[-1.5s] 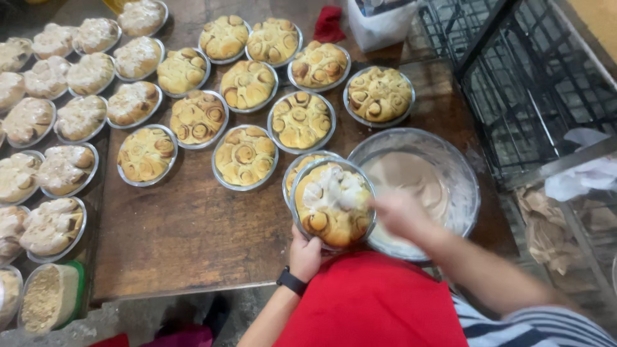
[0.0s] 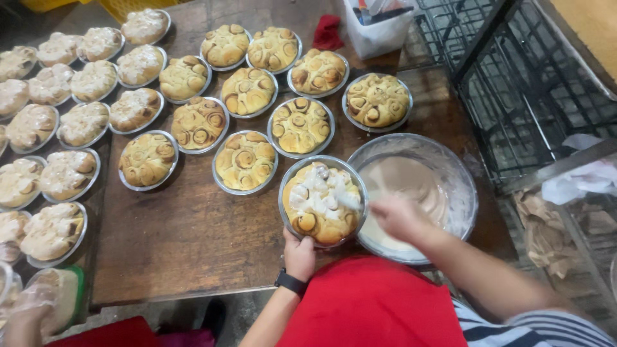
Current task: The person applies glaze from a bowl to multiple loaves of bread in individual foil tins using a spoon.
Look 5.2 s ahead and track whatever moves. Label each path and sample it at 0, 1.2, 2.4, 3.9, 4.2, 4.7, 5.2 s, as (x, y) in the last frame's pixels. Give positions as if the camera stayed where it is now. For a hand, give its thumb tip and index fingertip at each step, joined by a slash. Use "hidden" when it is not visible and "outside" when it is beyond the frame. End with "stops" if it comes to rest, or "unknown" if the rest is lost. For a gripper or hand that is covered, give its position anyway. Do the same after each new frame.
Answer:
metal spoon: (355, 203) (340, 184) (385, 229) (391, 216) (376, 219) (379, 172) (378, 206)
swirled bread loaf in foil tin: (323, 201) (329, 205) (346, 212) (338, 212) (338, 211) (336, 214) (328, 207)
left hand: (309, 237)/(297, 216) (312, 239)/(299, 217) (302, 204)/(306, 203) (320, 249)/(315, 226) (320, 247)/(316, 225) (321, 247)/(318, 226) (318, 242)/(310, 224)
right hand: (379, 207)/(374, 202) (361, 189)/(358, 187) (405, 231)/(403, 228) (408, 213)/(402, 210) (401, 214)/(397, 213) (395, 181)/(395, 183) (400, 207)/(400, 205)

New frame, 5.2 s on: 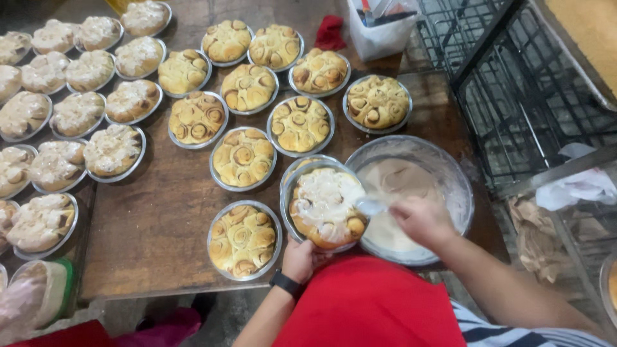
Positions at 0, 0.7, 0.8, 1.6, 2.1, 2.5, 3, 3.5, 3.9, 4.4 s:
metal spoon: (376, 206) (374, 194) (358, 213) (369, 193) (382, 201) (393, 184) (400, 194) (420, 188) (406, 165) (372, 217)
swirled bread loaf in foil tin: (327, 206) (320, 195) (319, 194) (320, 194) (317, 196) (307, 198) (154, 224) (110, 246) stops
swirled bread loaf in foil tin: (244, 240) (244, 240) (244, 240) (244, 240) (244, 240) (244, 240) (244, 240) (232, 241) (236, 259) (279, 251)
left hand: (314, 241)/(307, 223) (316, 231)/(319, 220) (314, 231)/(318, 220) (313, 231)/(312, 217) (312, 233)/(313, 218) (299, 234)/(297, 217) (164, 237)/(167, 228) (232, 274)/(235, 267) (223, 292)/(226, 287) (252, 285)/(250, 267)
right hand: (398, 209)/(397, 206) (390, 211)/(387, 209) (383, 217)/(378, 214) (387, 202)/(383, 199) (392, 212)/(392, 209) (408, 199)/(408, 194) (411, 205)/(411, 201) (438, 199)/(437, 192) (423, 173)/(421, 173) (394, 214)/(386, 212)

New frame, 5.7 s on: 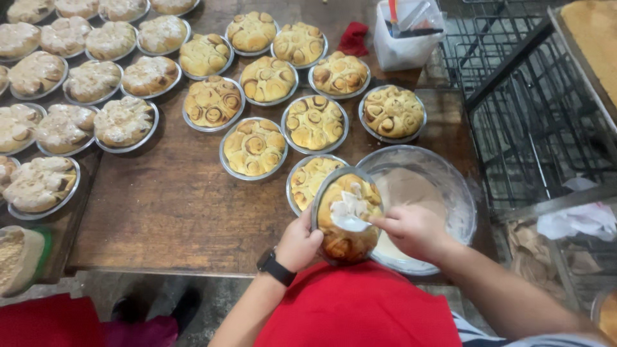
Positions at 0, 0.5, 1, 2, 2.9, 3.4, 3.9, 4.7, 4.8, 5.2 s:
metal spoon: (357, 223) (386, 202) (375, 180) (373, 186) (418, 219) (413, 212) (383, 195) (418, 212) (406, 212) (380, 216)
swirled bread loaf in foil tin: (348, 216) (347, 212) (350, 211) (353, 214) (346, 214) (353, 215) (349, 216) (334, 214) (335, 213) (345, 210)
left hand: (319, 230)/(321, 194) (319, 228)/(321, 196) (320, 229)/(321, 198) (323, 232)/(326, 199) (315, 240)/(312, 207) (321, 242)/(318, 206) (316, 239)/(315, 209) (305, 247)/(291, 210) (307, 248)/(292, 209) (316, 248)/(302, 206)
right hand: (388, 222)/(374, 217) (399, 213)/(390, 210) (397, 197)/(388, 190) (395, 195)/(391, 190) (439, 222)/(434, 223) (414, 210)/(410, 203) (405, 208)/(400, 201) (431, 212)/(432, 210) (422, 217)/(419, 217) (395, 220)/(388, 215)

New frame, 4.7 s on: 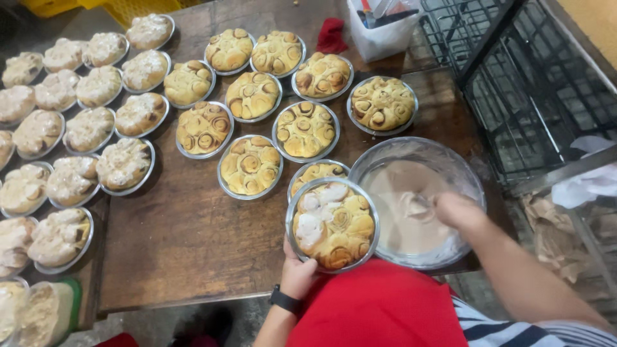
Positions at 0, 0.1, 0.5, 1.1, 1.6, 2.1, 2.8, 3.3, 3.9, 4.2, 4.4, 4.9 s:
metal spoon: (424, 201) (411, 204) (382, 216) (351, 219) (379, 219) (375, 209) (376, 209) (366, 218) (400, 212) (366, 239) (357, 218) (378, 198)
right hand: (437, 199)/(438, 198) (428, 207)/(426, 207) (397, 217)/(390, 213) (380, 224)/(373, 223) (403, 219)/(389, 216) (402, 219)/(392, 216) (400, 219)/(394, 219) (393, 221)/(385, 220) (420, 222)/(413, 220) (395, 239)/(383, 238) (384, 227)/(375, 226) (400, 203)/(396, 201)

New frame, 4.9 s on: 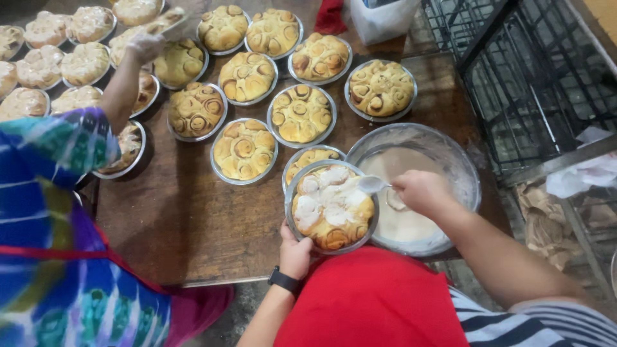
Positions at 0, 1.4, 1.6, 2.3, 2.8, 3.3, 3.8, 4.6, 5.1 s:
metal spoon: (376, 184) (395, 184) (368, 191) (358, 188) (347, 168) (414, 156) (409, 195) (386, 216) (426, 159)
swirled bread loaf in foil tin: (332, 206) (326, 200) (327, 200) (328, 202) (333, 203) (333, 204) (334, 208) (330, 191) (325, 190)
left hand: (310, 242)/(293, 217) (312, 241)/(300, 219) (313, 239)/(301, 218) (313, 238)/(301, 218) (317, 240)/(304, 217) (289, 216)/(301, 206) (304, 226)/(318, 221) (320, 223)/(329, 211) (318, 224)/(327, 212)
right hand: (397, 190)/(394, 188) (411, 197)/(406, 191) (389, 196)/(387, 194) (377, 187)/(372, 188) (369, 172)/(364, 171) (428, 167)/(426, 161) (427, 206)/(420, 206) (409, 221)/(397, 218) (437, 181)/(437, 179)

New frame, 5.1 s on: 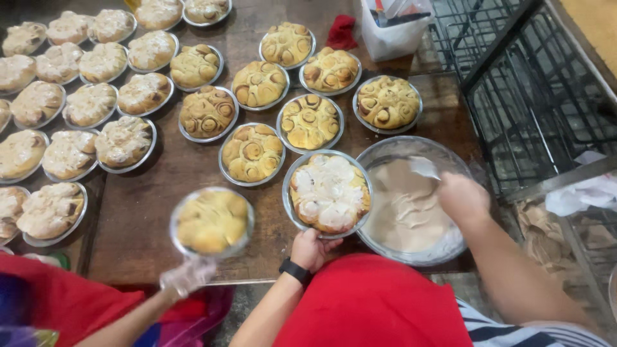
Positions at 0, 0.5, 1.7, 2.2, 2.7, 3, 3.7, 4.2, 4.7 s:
metal spoon: (427, 169) (377, 187) (369, 208) (387, 205) (384, 170) (355, 187) (374, 157) (415, 183) (447, 206)
swirled bread loaf in foil tin: (328, 194) (329, 191) (324, 190) (323, 192) (326, 192) (337, 201) (325, 210) (163, 186) (174, 171)
swirled bread loaf in foil tin: (196, 67) (196, 67) (196, 67) (196, 67) (196, 67) (196, 67) (196, 67) (196, 67) (103, 238)
left hand: (319, 227)/(329, 216) (320, 228)/(322, 211) (315, 225)/(318, 210) (313, 226)/(314, 209) (314, 226)/(323, 216) (316, 229)/(318, 211) (300, 233)/(307, 218) (176, 204)/(181, 194) (139, 251)/(142, 250)
right hand: (437, 191)/(437, 189) (389, 198)/(384, 194) (390, 215)/(381, 211) (408, 209)/(402, 203) (397, 174)/(394, 172) (378, 184)/(373, 182) (392, 167)/(390, 157) (416, 196)/(415, 188) (448, 217)/(453, 210)

